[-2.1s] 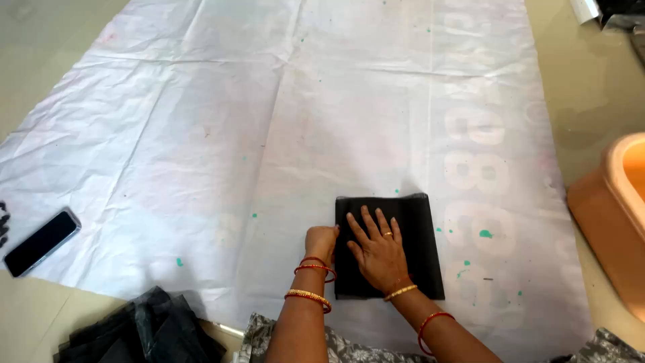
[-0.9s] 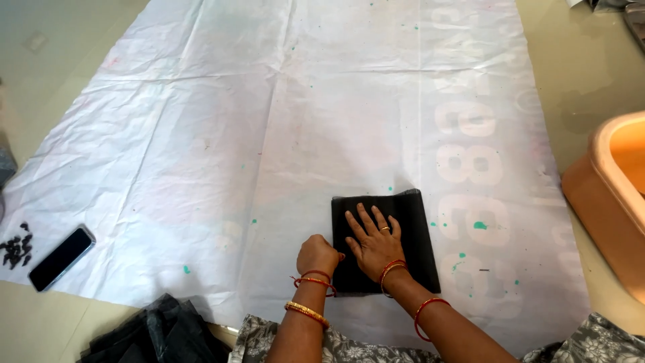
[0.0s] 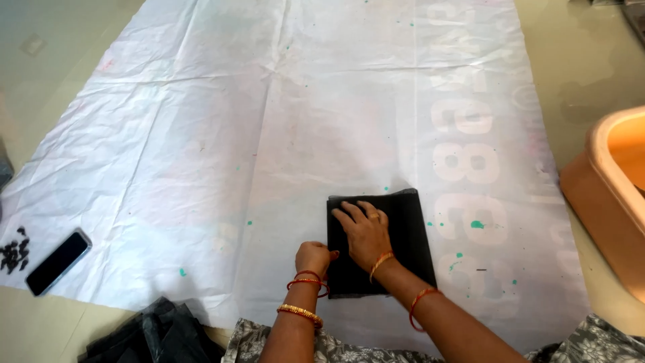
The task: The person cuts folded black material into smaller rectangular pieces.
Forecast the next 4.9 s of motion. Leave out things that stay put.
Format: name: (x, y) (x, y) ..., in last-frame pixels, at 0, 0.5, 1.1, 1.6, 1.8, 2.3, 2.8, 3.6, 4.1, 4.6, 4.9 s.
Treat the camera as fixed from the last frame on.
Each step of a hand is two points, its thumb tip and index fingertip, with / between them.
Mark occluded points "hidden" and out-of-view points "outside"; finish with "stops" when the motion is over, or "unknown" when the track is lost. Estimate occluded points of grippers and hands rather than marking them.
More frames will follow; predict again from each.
folded black fabric: (381, 244) (380, 244) (379, 244) (379, 249) (379, 246) (378, 247) (377, 249) (369, 247) (367, 244) (361, 250) (367, 251)
left hand: (337, 254)/(331, 259) (342, 256)/(333, 261) (340, 255)/(332, 259) (341, 257)/(333, 261) (341, 255)/(331, 261) (339, 231)/(331, 241) (335, 236)/(331, 240) (343, 240)/(345, 240) (349, 227)/(346, 246) (348, 235)/(344, 244) (347, 235)/(343, 246)
right hand: (347, 228)/(342, 206) (337, 208)/(338, 208) (347, 225)/(341, 221) (363, 207)/(361, 175) (358, 244)/(361, 215) (356, 250)/(358, 219) (409, 242)/(426, 215) (351, 269)/(356, 241) (348, 271)/(356, 238) (370, 247)/(377, 227) (368, 242)/(375, 199)

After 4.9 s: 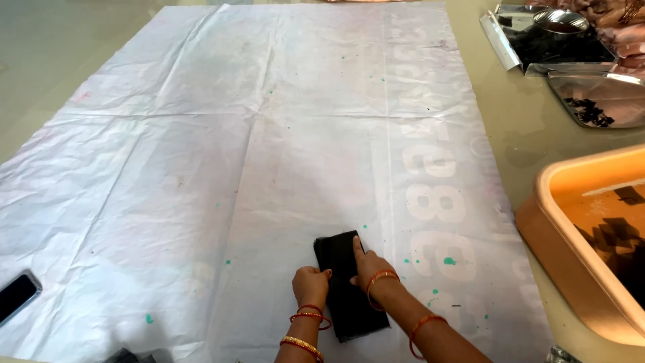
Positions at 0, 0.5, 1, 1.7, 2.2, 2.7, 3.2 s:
folded black fabric: (351, 284) (349, 284) (338, 272) (379, 268) (394, 260) (368, 276) (369, 278)
left hand: (331, 269)/(326, 281) (330, 271)/(323, 281) (320, 255)/(314, 259) (348, 246)/(353, 247) (354, 243)/(357, 248) (346, 234)/(371, 228) (342, 229)/(372, 223)
right hand: (352, 276)/(357, 233) (369, 299)/(358, 256) outside (565, 356)/(557, 338) (412, 286)/(416, 267) (397, 314)/(390, 281) (416, 325)/(412, 270)

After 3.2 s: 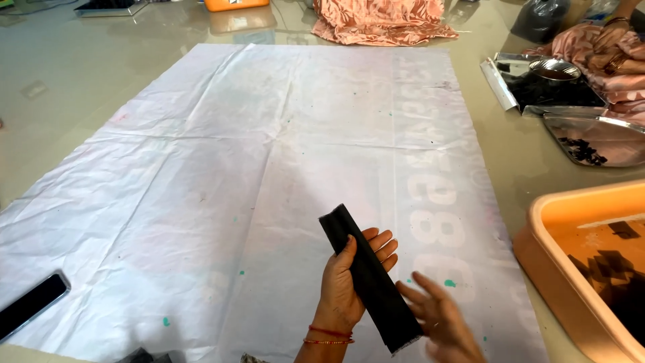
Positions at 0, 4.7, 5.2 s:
folded black fabric: (370, 278) (390, 256) (396, 261)
left hand: (349, 233)/(374, 231) (374, 227)/(391, 235) (383, 232)/(399, 237)

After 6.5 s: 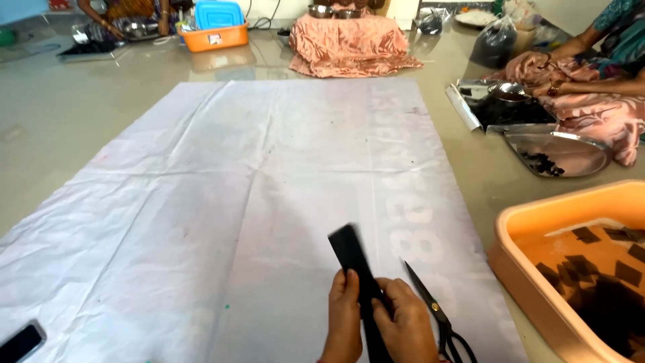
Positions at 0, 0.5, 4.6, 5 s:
folded black fabric: (365, 292) (365, 295) (347, 286) (351, 287)
left hand: (350, 267)/(363, 271) (351, 278)/(360, 278) (325, 262)/(341, 276) (337, 264)/(353, 275)

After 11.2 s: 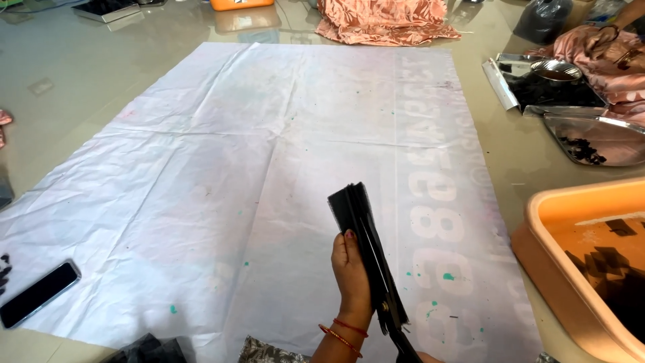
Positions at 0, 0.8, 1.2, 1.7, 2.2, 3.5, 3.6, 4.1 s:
folded black fabric: (367, 254) (385, 267) (376, 274) (393, 278) (392, 283) (419, 289) (426, 296) (412, 280)
black tailor scissors: hidden hidden (470, 264) (497, 249) stops
left hand: (349, 231)/(364, 246) (372, 241)/(383, 255) (364, 245)/(367, 264) (381, 257)/(384, 272) (385, 249)/(392, 251) (379, 295)/(399, 272) (389, 319)/(418, 299) (400, 300)/(406, 258)

